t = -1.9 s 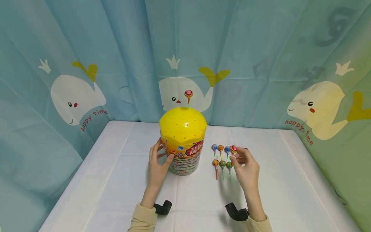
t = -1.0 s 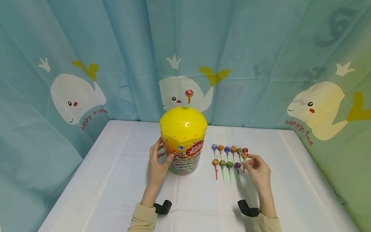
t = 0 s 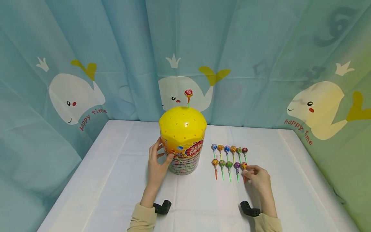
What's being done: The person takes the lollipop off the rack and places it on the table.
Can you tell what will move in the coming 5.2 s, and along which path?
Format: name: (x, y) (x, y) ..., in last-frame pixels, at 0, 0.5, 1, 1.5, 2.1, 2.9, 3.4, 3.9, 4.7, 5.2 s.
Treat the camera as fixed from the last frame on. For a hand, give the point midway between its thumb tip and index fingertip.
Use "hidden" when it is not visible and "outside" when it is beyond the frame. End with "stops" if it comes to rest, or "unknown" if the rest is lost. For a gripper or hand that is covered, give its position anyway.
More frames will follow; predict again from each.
right hand: (246, 171) (246, 172) (248, 173) (249, 166) (238, 148) (218, 119) (205, 111) (196, 104) (189, 100) (189, 98)

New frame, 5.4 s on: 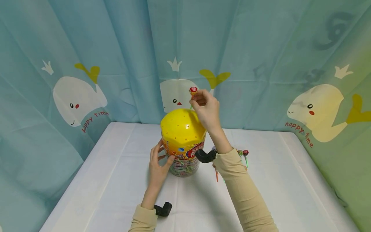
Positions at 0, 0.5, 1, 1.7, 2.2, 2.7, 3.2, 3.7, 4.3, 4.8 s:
orange lollipop with green stick: (194, 92) (200, 97) (211, 108) (229, 127) (233, 142) (239, 148) (247, 156) (252, 164) (253, 169) (251, 170)
right hand: (191, 98) (199, 103) (210, 114) (228, 133) (231, 148) (237, 154) (246, 162) (254, 170) (255, 175) (254, 176)

